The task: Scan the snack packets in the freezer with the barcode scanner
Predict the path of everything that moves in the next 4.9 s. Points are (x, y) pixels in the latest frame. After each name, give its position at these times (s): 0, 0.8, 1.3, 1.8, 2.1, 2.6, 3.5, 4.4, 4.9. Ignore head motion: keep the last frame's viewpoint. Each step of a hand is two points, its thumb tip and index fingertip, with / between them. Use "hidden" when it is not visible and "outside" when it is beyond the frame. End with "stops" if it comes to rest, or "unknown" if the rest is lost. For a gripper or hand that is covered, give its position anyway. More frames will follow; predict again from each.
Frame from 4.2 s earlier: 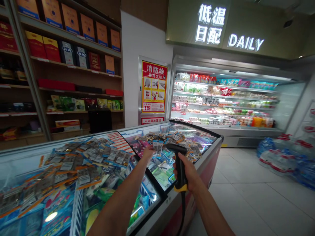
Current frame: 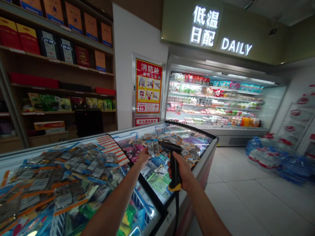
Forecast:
black and yellow barcode scanner: (174, 166) (171, 166) (172, 166) (172, 163) (173, 160) (172, 161) (164, 171) (169, 168) (171, 168)
small snack packet with blue edge: (153, 149) (134, 149) (124, 149) (96, 160) hidden hidden hidden hidden hidden
small snack packet with orange edge: hidden hidden hidden hidden hidden hidden (143, 151) (147, 153) (121, 162)
left hand: (152, 158)/(154, 148) (131, 155)/(132, 149) (125, 157)/(126, 152) (114, 158)/(113, 159) (133, 147)/(135, 143) (137, 148)/(137, 148) (144, 150)/(142, 141) (145, 151)/(144, 143) (119, 157)/(120, 150)
right hand: (174, 152)/(170, 158) (170, 152)/(166, 158) (171, 153)/(168, 159) (171, 152)/(168, 156) (171, 150)/(169, 155) (171, 150)/(169, 156) (162, 154)/(158, 161) (168, 153)/(163, 159) (170, 154)/(167, 161)

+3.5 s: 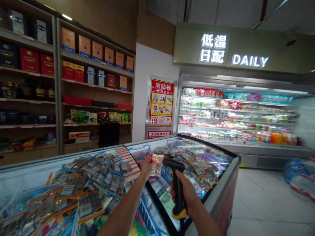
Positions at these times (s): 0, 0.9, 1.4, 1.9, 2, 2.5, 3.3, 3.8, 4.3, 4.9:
black and yellow barcode scanner: (178, 187) (183, 185) (185, 186) (194, 183) (195, 182) (194, 182) (194, 188) (189, 185) (188, 180) (207, 181)
small snack packet with orange edge: (157, 165) (160, 167) (136, 174) (131, 177) (131, 177) (131, 177) (131, 177) (131, 177) hidden hidden
small snack packet with orange edge: hidden hidden hidden hidden hidden hidden (169, 167) (151, 167) (130, 169) hidden
left hand: (157, 163)/(156, 154) (159, 165)/(158, 156) (134, 169)/(136, 162) (158, 167)/(160, 162) (165, 168)/(167, 163) (169, 170)/(167, 169) (171, 169)/(164, 155) (152, 167)/(147, 154) (131, 167)/(131, 159) unknown
right hand: (176, 169)/(172, 176) (182, 169)/(177, 175) (184, 170)/(181, 177) (192, 170)/(189, 175) (194, 170)/(191, 175) (193, 169)/(190, 175) (192, 171)/(187, 178) (187, 170)/(184, 176) (187, 167)/(185, 173) (205, 168)/(202, 173)

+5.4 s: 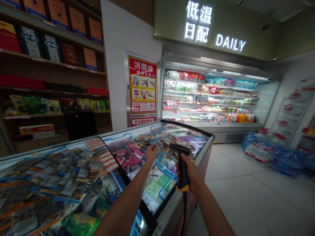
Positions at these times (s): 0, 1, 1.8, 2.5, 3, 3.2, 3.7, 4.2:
black and yellow barcode scanner: (183, 167) (163, 174) (152, 172) (166, 169) (191, 171) (195, 171) (169, 171) (142, 186)
small snack packet with blue edge: (159, 147) (143, 154) (127, 153) (81, 169) hidden hidden hidden hidden
small clear snack packet: hidden hidden hidden hidden hidden (168, 153) (141, 156) (126, 158)
left hand: (154, 150)/(154, 148) (138, 157)/(140, 157) (119, 159)/(123, 154) (101, 170)/(103, 167) (150, 157)/(149, 153) (169, 155)/(168, 153) (140, 156)/(135, 145) (123, 158)/(119, 146)
right hand: (181, 154)/(177, 159) (161, 156)/(157, 163) (150, 154)/(146, 161) (165, 156)/(162, 162) (189, 156)/(186, 164) (193, 158)/(190, 165) (167, 157)/(163, 162) (139, 165)/(137, 178)

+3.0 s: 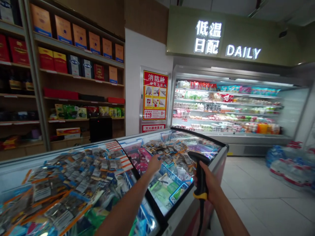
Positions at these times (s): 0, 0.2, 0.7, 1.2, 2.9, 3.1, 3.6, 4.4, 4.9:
black and yellow barcode scanner: (201, 175) (205, 176) (179, 173) (156, 181) (210, 175) (200, 173) (180, 179) (181, 176) (204, 174)
small clear snack packet: hidden (178, 158) (153, 158) (141, 159) hidden hidden hidden hidden hidden
small snack packet with orange edge: hidden hidden hidden hidden hidden (176, 157) (160, 156) (125, 166) hidden
left hand: (161, 160)/(161, 157) (179, 160)/(179, 158) (152, 158)/(148, 149) (138, 159)/(135, 147) unknown
right hand: (199, 161)/(196, 168) (203, 163)/(200, 169) (177, 159)/(174, 165) (154, 163)/(152, 174) (207, 161)/(203, 167) (198, 160)/(194, 165) (178, 161)/(174, 168) (179, 161)/(175, 166) (202, 160)/(198, 166)

